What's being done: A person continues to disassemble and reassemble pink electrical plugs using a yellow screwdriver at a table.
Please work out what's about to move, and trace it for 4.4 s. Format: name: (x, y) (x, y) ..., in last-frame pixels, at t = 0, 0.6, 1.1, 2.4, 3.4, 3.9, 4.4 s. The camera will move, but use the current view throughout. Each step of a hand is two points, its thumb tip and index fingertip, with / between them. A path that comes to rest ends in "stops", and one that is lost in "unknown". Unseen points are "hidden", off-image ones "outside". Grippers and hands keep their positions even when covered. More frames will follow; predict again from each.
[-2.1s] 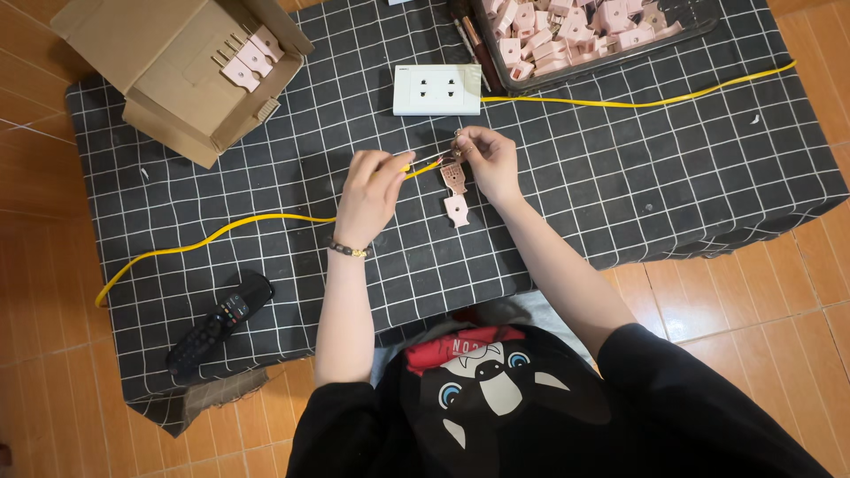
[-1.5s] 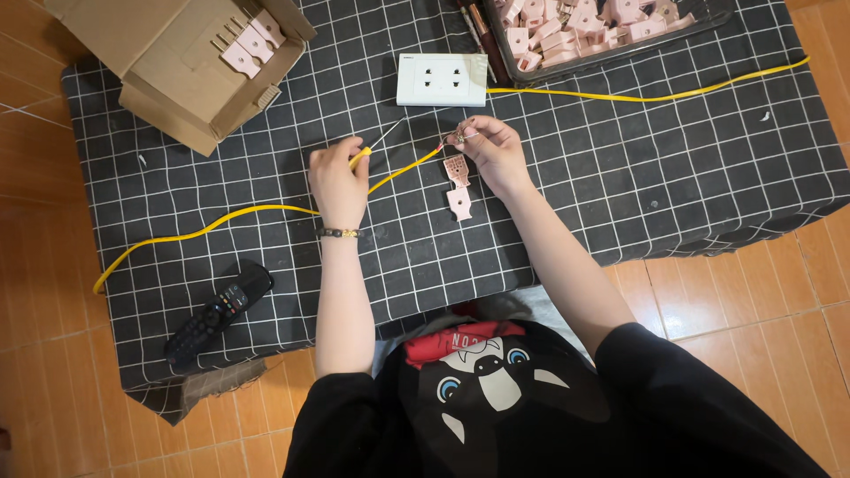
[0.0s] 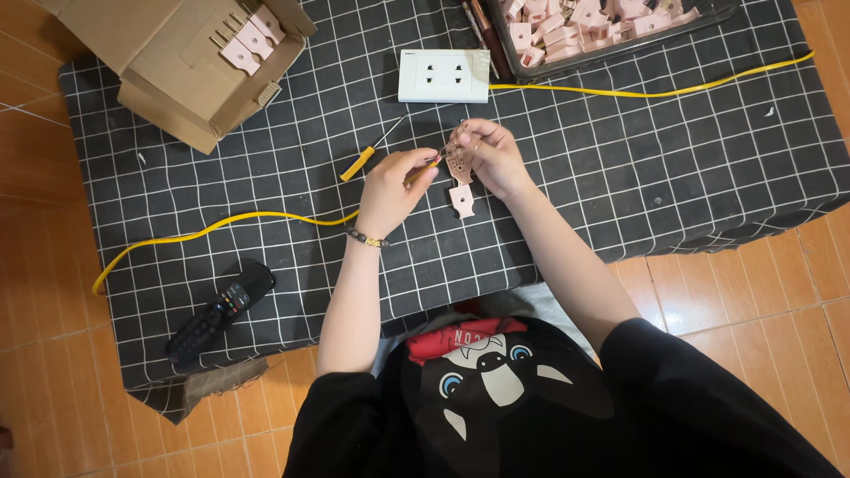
yellow cable: (272, 214) (270, 218) (271, 217) (269, 219) (268, 239) stops
pink plug base half: (460, 169) (457, 164) (475, 160) (454, 130) (440, 168) (435, 173) (438, 166)
left hand: (435, 167)/(437, 152) (417, 153)/(414, 139) (418, 155)/(417, 139) (436, 159)/(441, 146) (428, 165)/(437, 157) (426, 167)/(434, 160) (430, 159)/(426, 137)
right hand: (450, 124)/(449, 120) (435, 180)/(451, 140) (455, 129)/(466, 109) (446, 136)/(441, 103) (428, 183)/(422, 178) (424, 186)/(423, 188) (427, 167)/(423, 180)

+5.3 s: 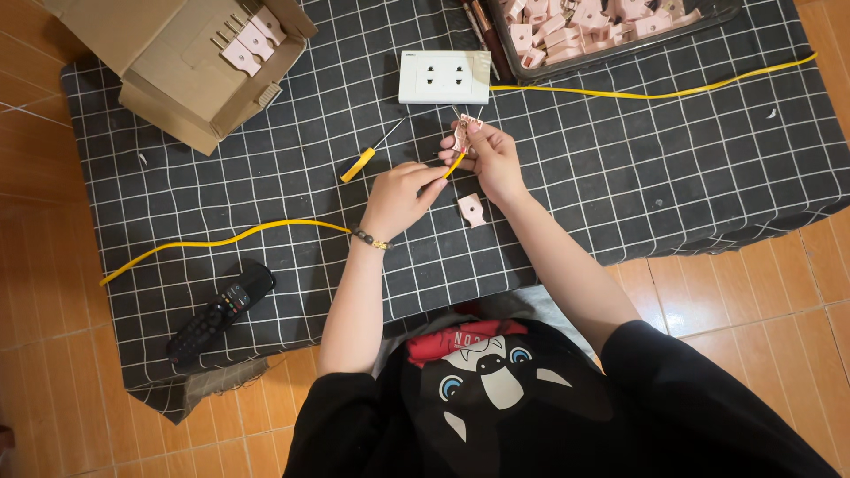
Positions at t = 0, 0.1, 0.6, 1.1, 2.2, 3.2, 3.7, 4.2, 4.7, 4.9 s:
yellow cable: (283, 222) (282, 223) (283, 222) (281, 242) (283, 251) (280, 254) (280, 232) (276, 233) (273, 241) (276, 240)
pink plug base half: (465, 133) (465, 134) (466, 133) (441, 163) (435, 186) (436, 184) (460, 136) (457, 135) (445, 154) (441, 153)
pink plug cover half: (471, 210) (471, 210) (471, 210) (471, 210) (471, 210) (471, 210) (465, 209) (465, 189) (426, 150) (429, 148)
left hand: (445, 179)/(450, 173) (439, 178)/(446, 172) (439, 179)/(443, 178) (414, 154)/(420, 136) (424, 159)/(436, 171) (428, 159)/(438, 160) (486, 218)/(475, 196) (477, 211)/(477, 185) (444, 169)/(445, 145) (438, 166)/(442, 144)
right hand: (468, 114)/(446, 118) (469, 115)/(445, 119) (467, 113)/(444, 118) (438, 148)/(423, 165) (425, 175)/(417, 194) (424, 177)/(425, 199) (452, 111)/(434, 123) (448, 116)/(433, 126) (425, 139)/(416, 145) (425, 145)/(412, 148)

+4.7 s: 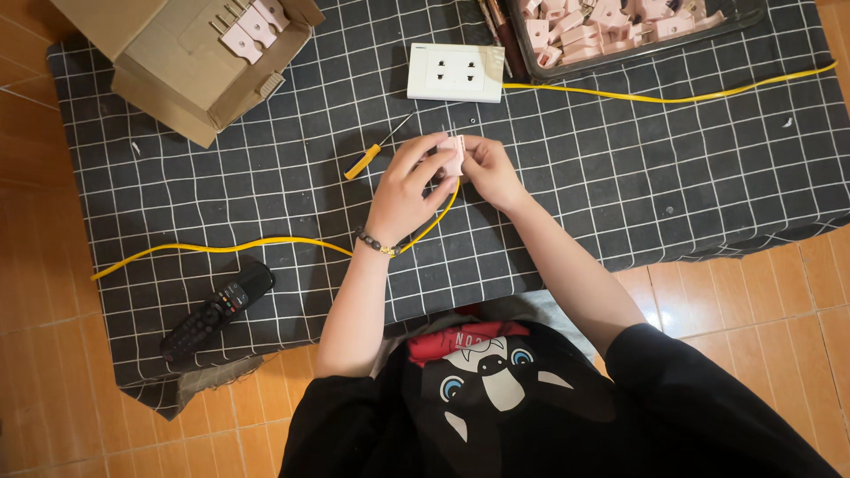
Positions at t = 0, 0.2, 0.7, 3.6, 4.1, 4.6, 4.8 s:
pink plug base half: (460, 154) (456, 153) (455, 152) (468, 136) (470, 137) (460, 141) (448, 170)
pink plug cover half: (450, 155) (450, 153) (450, 149) (468, 132) (471, 134) (461, 137) (447, 166)
right hand: (440, 138)/(430, 144) (439, 144)/(426, 146) (453, 159)/(425, 140) (461, 136)/(443, 116) (464, 139)/(446, 121) (457, 145)/(439, 144) (437, 178)/(426, 175)

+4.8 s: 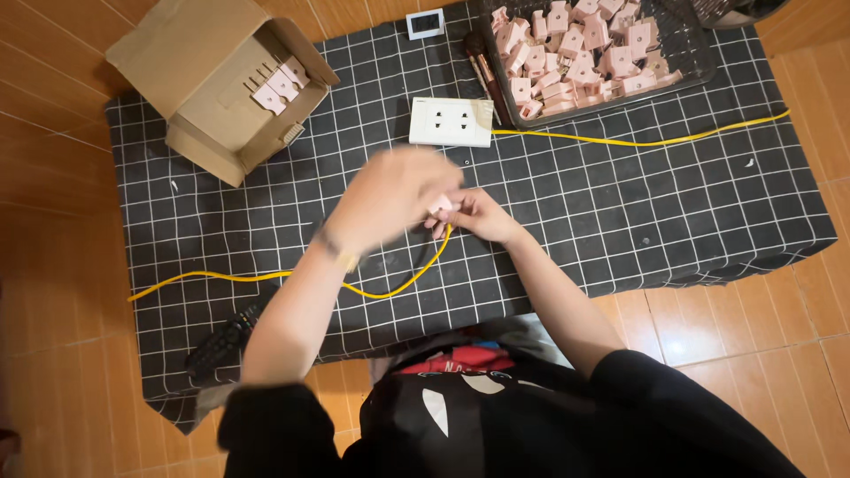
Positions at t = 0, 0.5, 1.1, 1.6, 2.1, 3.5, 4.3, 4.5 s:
pink plug base half: (442, 207) (440, 199) (438, 189) (447, 185) (447, 185) (430, 190) (439, 177) (436, 180)
pink plug cover half: (441, 204) (440, 197) (438, 188) (447, 184) (447, 184) (430, 189) (439, 176) (436, 179)
left hand: (447, 183)/(456, 186) (479, 148)/(480, 155) (427, 150)/(431, 147) (436, 182)/(421, 150) (443, 187)/(429, 155) (402, 164)/(404, 162) (440, 179)/(441, 173) (438, 175)/(423, 155)
right hand: (432, 214)/(423, 212) (422, 226)/(422, 206) (434, 203)/(432, 184) (438, 192)/(439, 167) (438, 194)/(440, 179) (422, 197)/(424, 190) (427, 185)/(434, 171) (422, 190)/(429, 172)

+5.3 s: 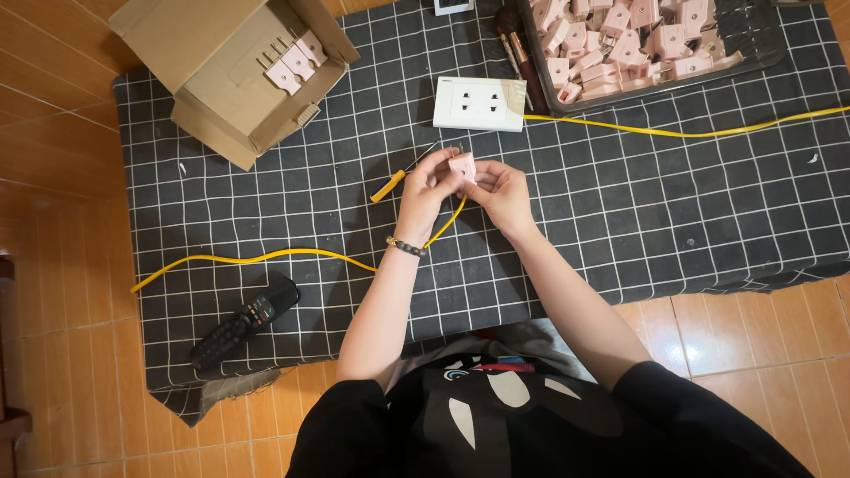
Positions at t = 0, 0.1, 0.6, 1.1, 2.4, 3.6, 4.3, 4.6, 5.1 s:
yellow screwdriver: (398, 177) (398, 177) (398, 177) (414, 153) (420, 177) (410, 173) (412, 176) (418, 174) (423, 173)
pink plug base half: (462, 169) (462, 170) (461, 170) (469, 162) (478, 155) stops
pink plug cover half: (462, 167) (462, 168) (461, 169) (469, 160) (477, 155) stops
left hand: (471, 160)/(462, 133) (472, 160)/(463, 131) (473, 166)/(463, 135) (422, 175)/(419, 140) (433, 176)/(426, 172) (427, 179)/(424, 167) (419, 178)/(422, 160) (420, 176)/(423, 153) (414, 175)/(411, 155)
right hand: (446, 177)/(453, 161) (445, 178)/(453, 162) (443, 180)/(450, 160) (453, 170)/(460, 156) (462, 159)/(471, 151) (460, 167)/(477, 156) stops

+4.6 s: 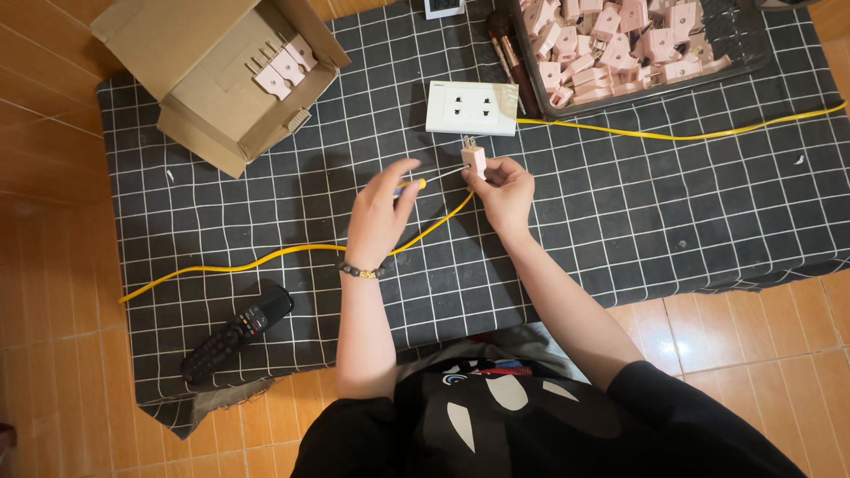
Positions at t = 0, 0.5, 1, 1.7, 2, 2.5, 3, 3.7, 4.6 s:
yellow screwdriver: (418, 185) (418, 184) (421, 182) (419, 180) (420, 183) (420, 182) (424, 182) (400, 178) (400, 183)
yellow cable: (300, 247) (301, 247) (300, 246) (301, 247) (300, 247) (302, 245) (302, 245) (305, 243) (282, 248)
pink plug base half: (475, 161) (476, 162) (475, 161) (473, 162) (475, 163) (476, 161) (478, 161) (488, 155) (454, 179)
pink plug cover half: (471, 161) (472, 162) (471, 161) (469, 162) (470, 163) (472, 161) (474, 161) (487, 153) (453, 178)
left hand: (416, 182)/(418, 159) (410, 180)/(407, 160) (423, 186)/(431, 169) (405, 174)/(414, 155) (416, 175)/(422, 151) (419, 185)/(428, 163) (417, 187)/(436, 168) (398, 176)/(392, 140) (469, 182)/(452, 143)
right hand: (459, 169)/(475, 158) (457, 168)/(474, 157) (458, 168)/(474, 158) (459, 167)/(473, 157) (457, 165)/(472, 155) (459, 166)/(474, 157) (460, 163)/(475, 154) (469, 153)/(480, 143) (458, 167)/(449, 171)

